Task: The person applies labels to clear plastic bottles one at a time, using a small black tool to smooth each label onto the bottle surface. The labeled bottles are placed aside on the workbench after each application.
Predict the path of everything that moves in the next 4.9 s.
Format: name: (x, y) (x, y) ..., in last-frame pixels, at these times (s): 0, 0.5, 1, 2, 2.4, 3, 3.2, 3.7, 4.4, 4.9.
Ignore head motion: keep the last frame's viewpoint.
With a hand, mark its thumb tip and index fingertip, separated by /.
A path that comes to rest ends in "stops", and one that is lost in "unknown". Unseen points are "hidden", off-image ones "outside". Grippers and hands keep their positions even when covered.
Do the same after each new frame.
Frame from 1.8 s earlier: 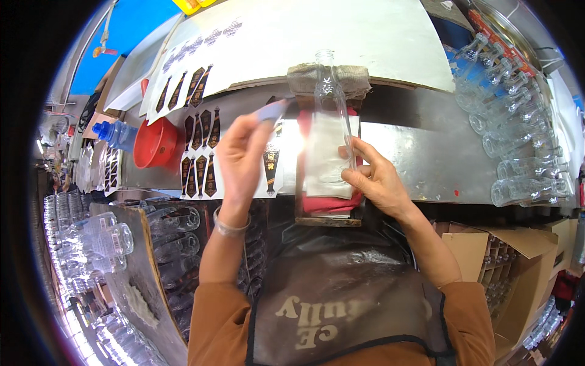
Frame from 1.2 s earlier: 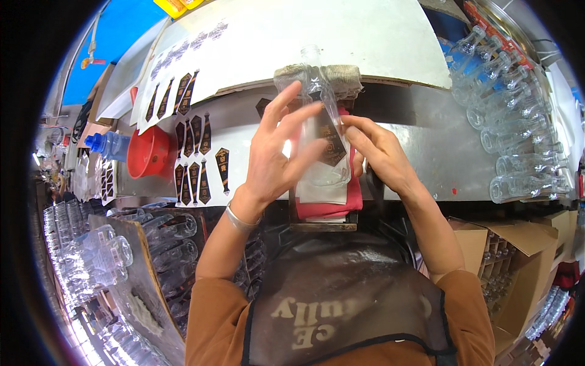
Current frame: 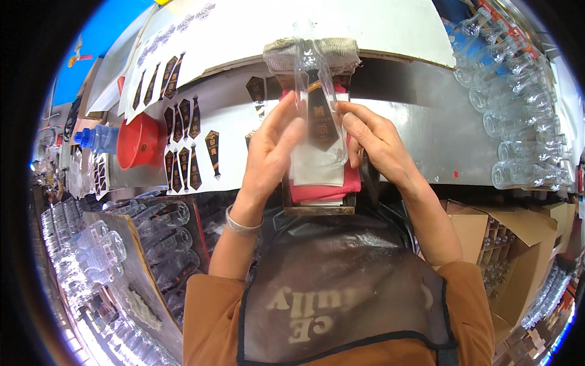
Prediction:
black squeegee card: (369, 174) (362, 176) (365, 177) (344, 61) (343, 43) (367, 77) (362, 117) (359, 116) (376, 107) (372, 115)
left hand: (303, 124)/(291, 93) (314, 132)/(297, 96) (314, 133)/(293, 95) (320, 112)/(306, 68) (320, 110)/(287, 57) (317, 109)/(296, 61) (319, 106)/(307, 64) (315, 108)/(306, 64) (309, 116)/(279, 80) (327, 135)/(291, 91)
right hand: (341, 118)/(337, 106) (330, 125)/(334, 106) (336, 121)/(336, 106) (348, 57)/(338, 38) (345, 40)/(333, 20) (351, 41)/(343, 50) (323, 62)/(329, 86) (318, 61)/(332, 92) (361, 56)/(345, 82) (376, 100)/(366, 88)

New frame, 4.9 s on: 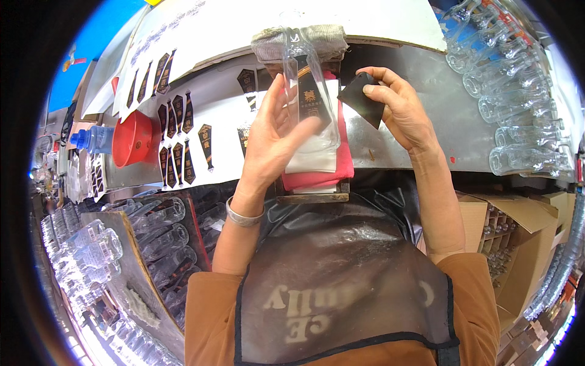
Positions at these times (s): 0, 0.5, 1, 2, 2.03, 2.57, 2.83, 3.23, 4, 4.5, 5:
black squeegee card: (363, 100) (328, 35) (320, 34) (305, 34) (311, 26) (327, 187) (374, 156) (380, 159) (390, 167) (392, 167) (395, 166)
left hand: (317, 121)/(281, 81) (320, 122)/(281, 80) (319, 160)/(268, 94) (316, 156)/(276, 96) (317, 155)/(276, 95) (317, 150)/(274, 97) (334, 148)/(286, 87) (294, 140)/(252, 96) (218, 30)/(200, 26) (127, 141)/(130, 143) (147, 38)/(148, 39)
right hand: (366, 84)/(356, 74) (324, 43)/(314, 24) (318, 140)/(302, 126) (310, 46)/(301, 28) (310, 40)/(303, 21) (341, 171)/(325, 161) (362, 103)/(340, 128) (354, 140)/(354, 120) (375, 124)/(373, 108) (389, 134)/(387, 121) (382, 127)/(384, 114)

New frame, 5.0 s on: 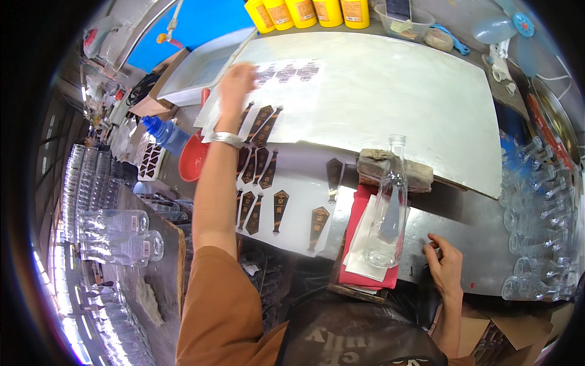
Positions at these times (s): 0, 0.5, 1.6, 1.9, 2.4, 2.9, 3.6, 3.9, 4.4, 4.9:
clear barcode label: (308, 71) (302, 76) (296, 93) (296, 95) (298, 100) (304, 120) (309, 148) (384, 210) (392, 221) (383, 216)
white sheet of labels: (270, 96) (270, 96) (253, 97) stops
left hand: (248, 74)/(248, 75) (305, 97)/(301, 84) (260, 116)/(259, 117) (258, 118)/(262, 122) (300, 120)/(292, 106) (303, 140)/(299, 129) (306, 158)/(308, 149) (382, 241)/(389, 206) (384, 249)/(395, 227) (368, 232)/(375, 202)
right hand: (426, 248)/(431, 237) (428, 250)/(432, 239) (428, 257)/(432, 246) (427, 257)/(431, 247) (425, 257)/(430, 246) (424, 259)/(429, 248) (387, 263)/(403, 226) (378, 262)/(398, 227) (385, 259)/(400, 224) (409, 230)/(407, 212)

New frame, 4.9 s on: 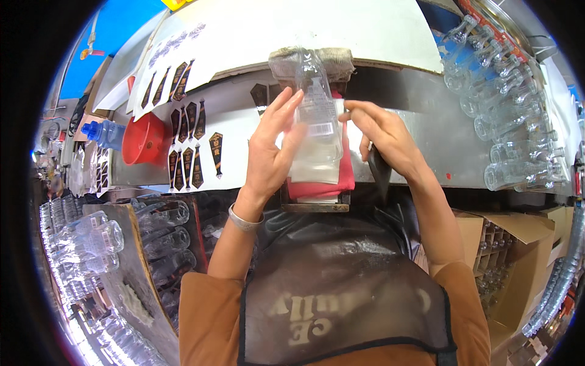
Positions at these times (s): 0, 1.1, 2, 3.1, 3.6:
black squeegee card: (379, 170) (357, 173) (356, 175) (354, 106) (347, 96)
left hand: (303, 128)/(301, 96) (314, 130)/(310, 97) (315, 134)/(312, 100) stops
right hand: (350, 117)/(347, 107) (329, 125)/(332, 106) (330, 129)/(332, 108) (359, 96)/(354, 82) (351, 92)/(349, 76)

